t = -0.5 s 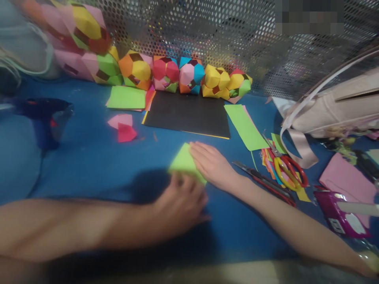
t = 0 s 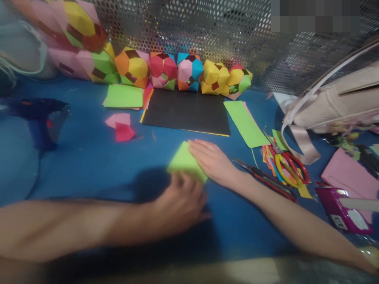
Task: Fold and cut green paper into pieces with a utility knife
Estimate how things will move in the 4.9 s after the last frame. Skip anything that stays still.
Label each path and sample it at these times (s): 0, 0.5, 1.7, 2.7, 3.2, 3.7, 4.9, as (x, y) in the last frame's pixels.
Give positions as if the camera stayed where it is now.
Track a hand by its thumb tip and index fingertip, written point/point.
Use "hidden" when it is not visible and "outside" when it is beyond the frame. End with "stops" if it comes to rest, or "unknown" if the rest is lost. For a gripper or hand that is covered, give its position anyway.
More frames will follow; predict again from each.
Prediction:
folded green paper: (188, 163) (191, 163) (189, 162) (189, 162) (188, 162) (188, 157) (190, 156)
left hand: (208, 213)/(199, 187) (206, 209)/(198, 188) (204, 206)/(200, 187) (205, 207)/(196, 188) (202, 206)/(197, 188) (193, 178)/(189, 179) (184, 139)/(184, 133)
right hand: (197, 157)/(184, 149) (203, 152)/(189, 143) (197, 202)/(183, 163) (208, 195)/(200, 160) (182, 172)/(179, 146) (194, 167)/(195, 158) (219, 176)/(223, 180)

